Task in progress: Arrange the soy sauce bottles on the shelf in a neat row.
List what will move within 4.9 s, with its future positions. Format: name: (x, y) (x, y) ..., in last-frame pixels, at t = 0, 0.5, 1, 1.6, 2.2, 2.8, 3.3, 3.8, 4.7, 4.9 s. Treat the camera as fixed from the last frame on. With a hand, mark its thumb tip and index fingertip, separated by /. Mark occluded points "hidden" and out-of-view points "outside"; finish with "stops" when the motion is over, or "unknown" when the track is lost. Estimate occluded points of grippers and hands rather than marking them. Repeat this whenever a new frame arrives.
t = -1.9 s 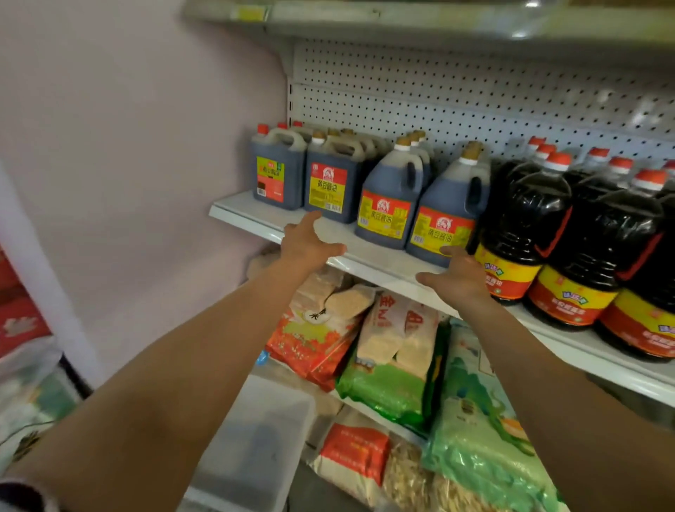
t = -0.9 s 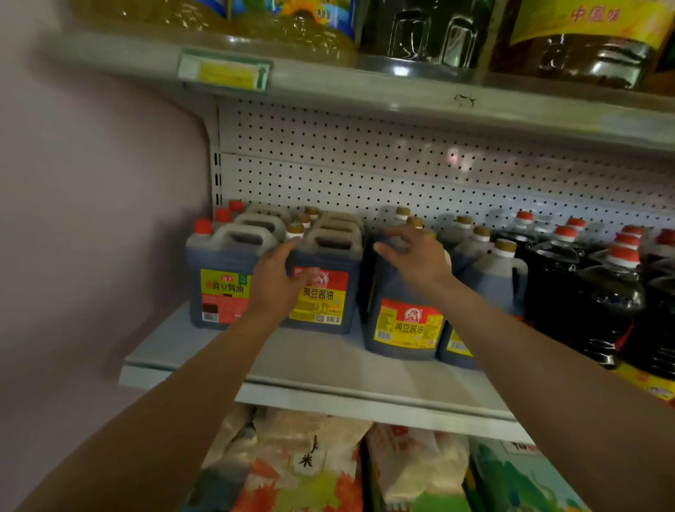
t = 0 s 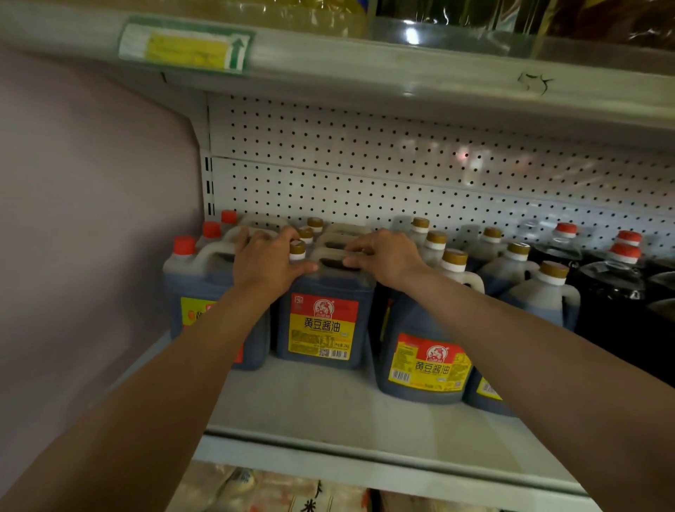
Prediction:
square soy sauce jug with gold cap: (325, 312) (336, 319) (331, 324) stops
left hand: (318, 262)/(295, 241) (333, 267)/(305, 239) (339, 271)/(298, 237) (327, 223)/(294, 211) (324, 211)/(300, 219) (324, 201)/(303, 225) (320, 203)/(307, 228) (329, 181)/(322, 203) (329, 180)/(323, 204) (274, 150)/(271, 169)
right hand: (342, 257)/(344, 246) (354, 264)/(354, 253) (351, 265)/(353, 256) (364, 216)/(371, 225) (342, 239)/(346, 236) (347, 245)/(352, 248) (346, 245)/(354, 248) (350, 223)/(361, 221) (351, 228)/(369, 227) (328, 202)/(338, 207)

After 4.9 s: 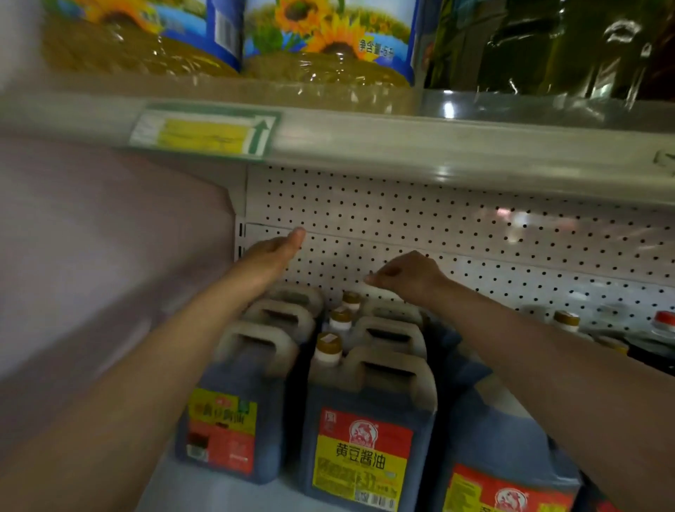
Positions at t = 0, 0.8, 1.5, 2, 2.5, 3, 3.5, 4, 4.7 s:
square soy sauce jug with red cap: (234, 406) (219, 415) (220, 419) (222, 411) stops
left hand: (305, 224)/(302, 240) (227, 341)/(208, 323) (229, 337)/(208, 330) (214, 288)/(209, 294) (243, 267)/(243, 295) (248, 271)/(245, 297) (251, 275)/(252, 296) (251, 275)/(255, 293) (255, 280)/(253, 292)
right hand: (362, 277)/(374, 281) (256, 343)/(267, 327) (263, 339)/(270, 327) (296, 289)/(308, 291) (284, 305)/(298, 303) (287, 312)/(297, 311) (302, 281)/(317, 279) (300, 289)/(311, 286) (301, 295)/(310, 290)

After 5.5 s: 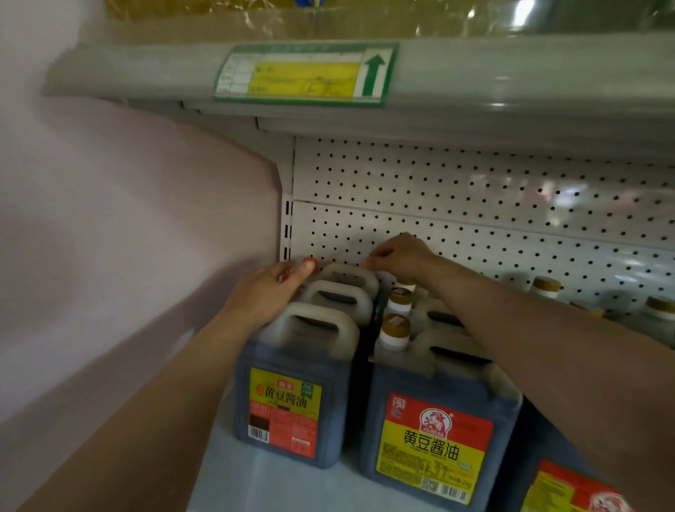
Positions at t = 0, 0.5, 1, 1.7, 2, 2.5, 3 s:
square soy sauce jug with gold cap: (438, 428) (438, 428) (431, 422) (429, 422) (429, 425) (421, 417) (426, 418)
left hand: (311, 260)/(301, 262) (338, 268)/(318, 234) (448, 355)/(426, 325) (437, 345)/(422, 329) (434, 345)/(417, 331) (433, 345)/(417, 329) (439, 346)/(418, 313)
right hand: (359, 262)/(369, 258) (437, 311)/(440, 300) (478, 383)/(478, 332) (460, 400)/(477, 326) (505, 378)/(517, 333) (602, 380)/(626, 378) (663, 390)/outside

